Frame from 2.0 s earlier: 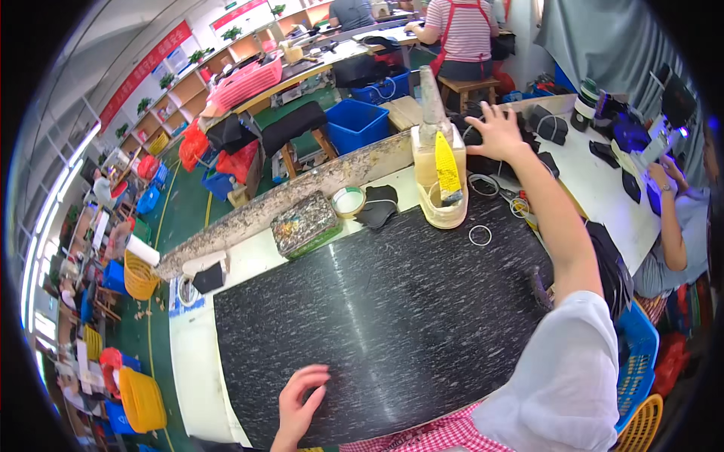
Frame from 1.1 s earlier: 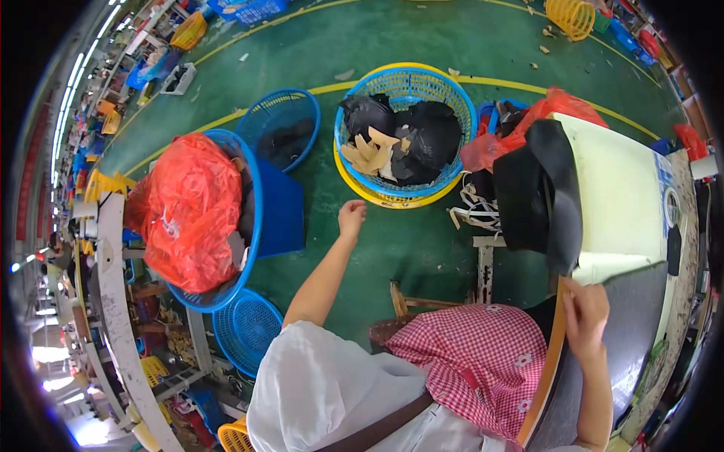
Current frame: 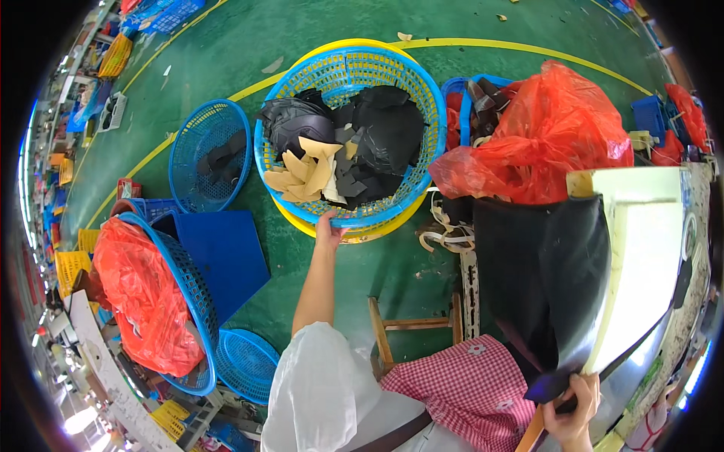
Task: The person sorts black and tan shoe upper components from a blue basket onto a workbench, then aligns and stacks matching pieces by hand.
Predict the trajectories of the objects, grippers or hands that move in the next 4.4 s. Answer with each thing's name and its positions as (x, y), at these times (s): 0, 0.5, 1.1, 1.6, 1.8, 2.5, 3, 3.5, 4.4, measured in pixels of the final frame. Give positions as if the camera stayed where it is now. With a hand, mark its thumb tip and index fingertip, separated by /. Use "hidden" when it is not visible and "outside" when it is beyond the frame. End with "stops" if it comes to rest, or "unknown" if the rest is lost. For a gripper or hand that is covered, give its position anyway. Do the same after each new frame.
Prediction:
blue plastic basket: (350, 138) (289, 181) (531, 398) (572, 405) (574, 412) (561, 398) stops
thick stack of black shoe uppers: (294, 122) (213, 136) (569, 23) (650, 277) (651, 293) (621, 300) hidden hidden hidden
small stack of glossy black shoe uppers: hidden hidden hidden (674, 373) (672, 380) (665, 312) (657, 318) (644, 266) hidden
wide stack of black shoe uppers: (387, 130) (353, 166) (596, 430) outside outside outside stops
bunch of black and gray notched pieces: (360, 183) (302, 231) outside outside outside outside stops
stack of tan shoe pieces: (305, 172) (205, 223) outside (555, 436) outside outside stops
left hand: (333, 209)/(332, 208) (238, 277)/(237, 256) outside/(300, 412) outside/(465, 377) outside/(529, 377) (654, 338)/(637, 302) (629, 337)/(638, 310) (624, 277)/(690, 235) unknown
right hand: (554, 391)/(571, 376) (535, 372)/(563, 354) unknown

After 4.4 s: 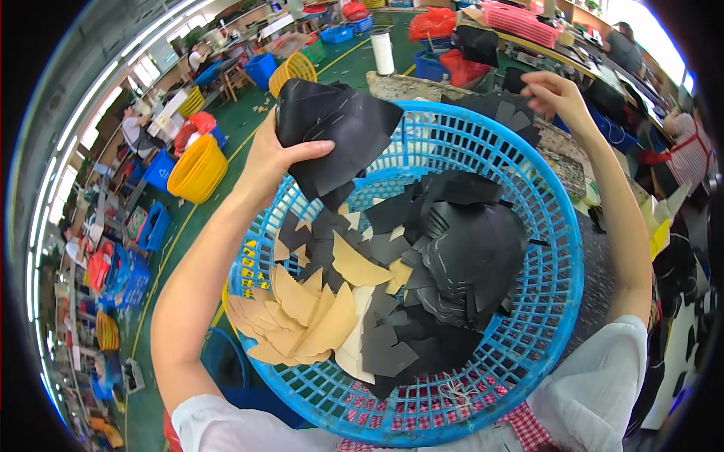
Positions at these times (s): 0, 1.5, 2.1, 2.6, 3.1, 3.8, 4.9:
wide stack of black shoe uppers: (469, 254) (472, 253) (463, 255) (466, 292) (499, 322) (518, 338) (531, 343)
left hand: (333, 151)/(312, 107) (434, 197)/(435, 151) (448, 228)/(454, 195) (440, 278)/(448, 276) (453, 317)/(478, 281) (492, 356)/(516, 319) (508, 379)/(525, 355)
right hand: (529, 86)/(520, 81) (472, 232)/(463, 183) (486, 238)/(460, 198) (532, 280)/(506, 255) (563, 319)/(538, 307) (558, 346)/(542, 325) (554, 352)/(549, 335)

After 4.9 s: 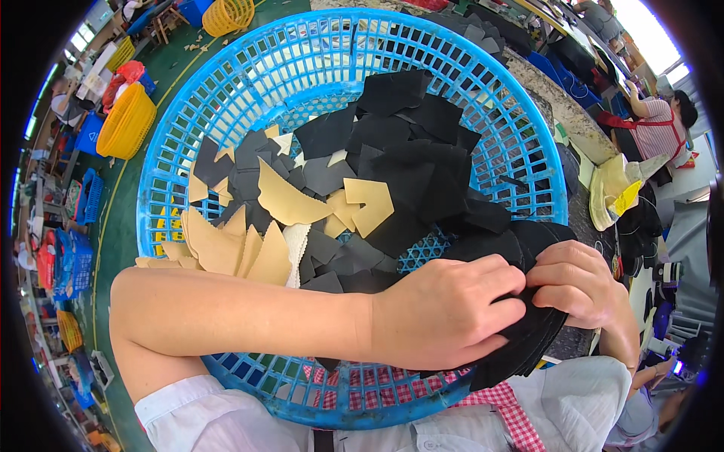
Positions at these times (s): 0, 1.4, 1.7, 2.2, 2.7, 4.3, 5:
wide stack of black shoe uppers: (520, 299) (501, 299) (610, 156) (552, 86) (548, 79) stops
bunch of black and tan pieces: (413, 147) (424, 137) (417, 139) (432, 140) (405, 152) (443, 34) (386, 1)
few black and tan angular pieces: hidden hidden hidden hidden (355, 230) (333, 69) (331, 138)
left hand: (490, 340)/(511, 313) (407, 169)/(410, 157) (404, 164)/(404, 147) (394, 149)/(393, 127) (336, 242)/(346, 236) (307, 83)/(309, 93) (308, 140)/(307, 153)
right hand: (538, 307)/(537, 289) (530, 323)/(516, 309) (631, 201)/(649, 168) (559, 110)/(564, 91) (422, 191)/(400, 160) (461, 32)/outside (386, 18)/outside

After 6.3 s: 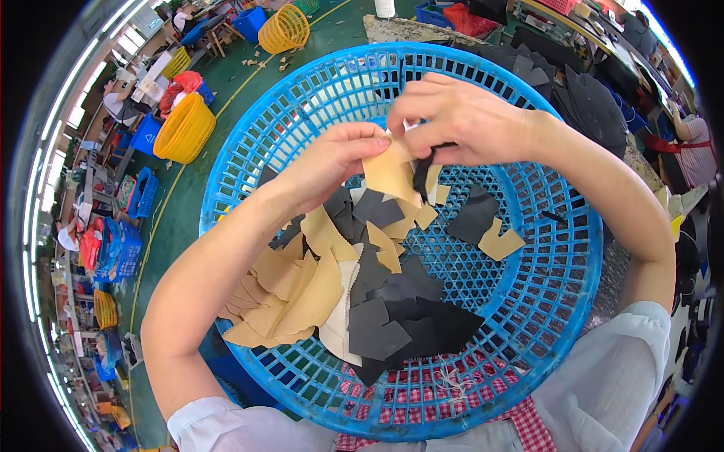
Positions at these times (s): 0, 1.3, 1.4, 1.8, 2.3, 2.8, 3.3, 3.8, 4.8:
bunch of black and gray notched pieces: (398, 328) (398, 328) (398, 328) (382, 326) (367, 333) (350, 336) (450, 264) (626, 172) hidden
stack of tan shoe pieces: (283, 296) (283, 296) (283, 296) (242, 263) (228, 259) (222, 262) (228, 251) stops
left hand: (383, 139)/(392, 147) (317, 321)/(357, 286) (323, 330)/(359, 293) (316, 336)/(322, 319) (280, 321)/(292, 292) (278, 318)/(295, 280) (372, 283)/(409, 216) (633, 127)/(643, 113) (373, 261)/(396, 249)
right hand: (432, 153)/(434, 144) (499, 216)/(475, 192) (485, 229)/(467, 222) (412, 340)/(405, 282) (400, 361)/(372, 284) (354, 340)/(345, 310) (450, 267)/(435, 238) (629, 179)/(614, 143) (494, 175)/(480, 153)

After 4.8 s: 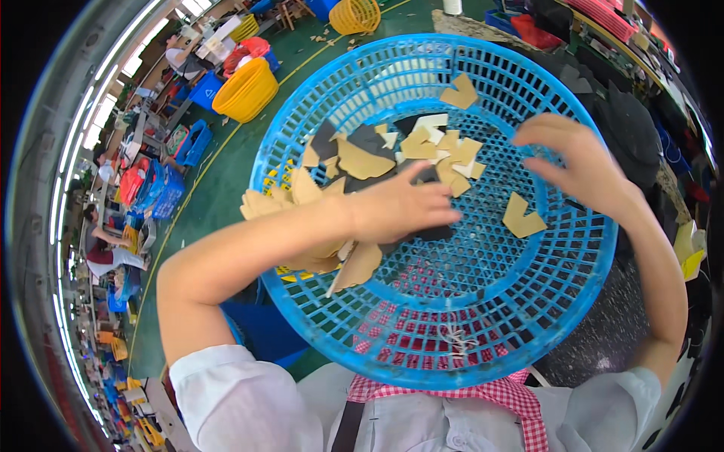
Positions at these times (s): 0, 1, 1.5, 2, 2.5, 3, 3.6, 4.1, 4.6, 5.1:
blue plastic basket: (433, 211) (433, 211) (433, 211) (433, 211) (433, 211) (433, 211) (364, 218) (354, 205) (358, 41) (445, 20)
stack of tan shoe pieces: (296, 209) (304, 219) (314, 256) (367, 138) (383, 161) (529, 23) (501, 71) (482, 80) hidden hidden
pile of small gray pieces: (383, 154) (383, 154) (383, 154) (365, 216) (378, 236) (380, 212) (307, 242) (294, 235) (303, 35) (526, 89)
pile of small tan and white pieces: (443, 153) (443, 153) (443, 153) (443, 153) (443, 153) (443, 153) (349, 170) (338, 163) outside outside
left hand: (416, 223)/(440, 217) (290, 241)/(267, 189) (280, 251)/(296, 220) (330, 146)/(371, 140) (368, 196)/(367, 191) (286, 173)/(281, 119) (205, 237)/(198, 201) (179, 240)/(171, 203) outside unknown
right hand: (536, 165)/(526, 143) (369, 233)/(320, 203) (336, 266)/(315, 215) (365, 164)/(353, 137) (380, 153)/(382, 152) (533, 18)/(532, 14) (472, 82)/(471, 73) (440, 91)/(435, 83) (575, 75)/(569, 62) (434, 94)/(421, 41)

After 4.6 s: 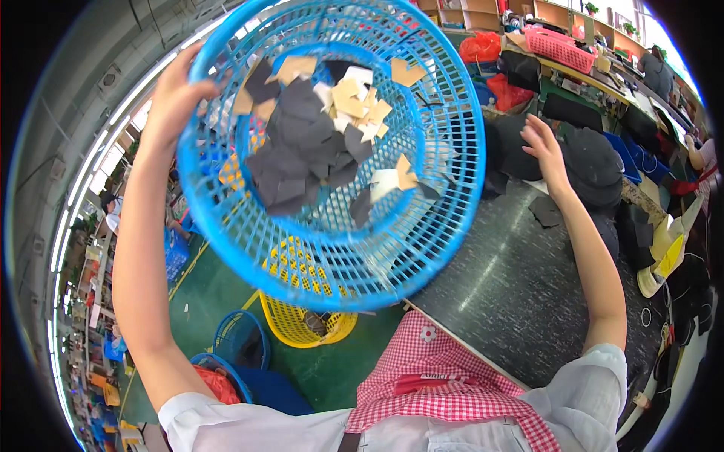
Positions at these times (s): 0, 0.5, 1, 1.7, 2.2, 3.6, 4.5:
blue plastic basket: (334, 147) (396, 118) (425, 115) (418, 115) (406, 128) (220, 235) (264, 260)
pile of small gray pieces: (296, 147) (464, 160) (519, 229) (519, 229) (519, 229) hidden hidden
pile of small tan and white pieces: (356, 104) (415, 69) (461, 197) (474, 238) (468, 225) (493, 183) (493, 183)
left hand: (210, 91)/(214, 50) outside outside (336, 34)/outside (324, 66)/outside (156, 260)/(117, 271) (269, 296)/(270, 300)
right hand: (525, 129)/(521, 117) (404, 174)/(388, 131) (477, 135)/(490, 90) (375, 38)/(388, 23) (430, 229)/(416, 201) (522, 213)/(520, 186) (460, 283)/(446, 250)

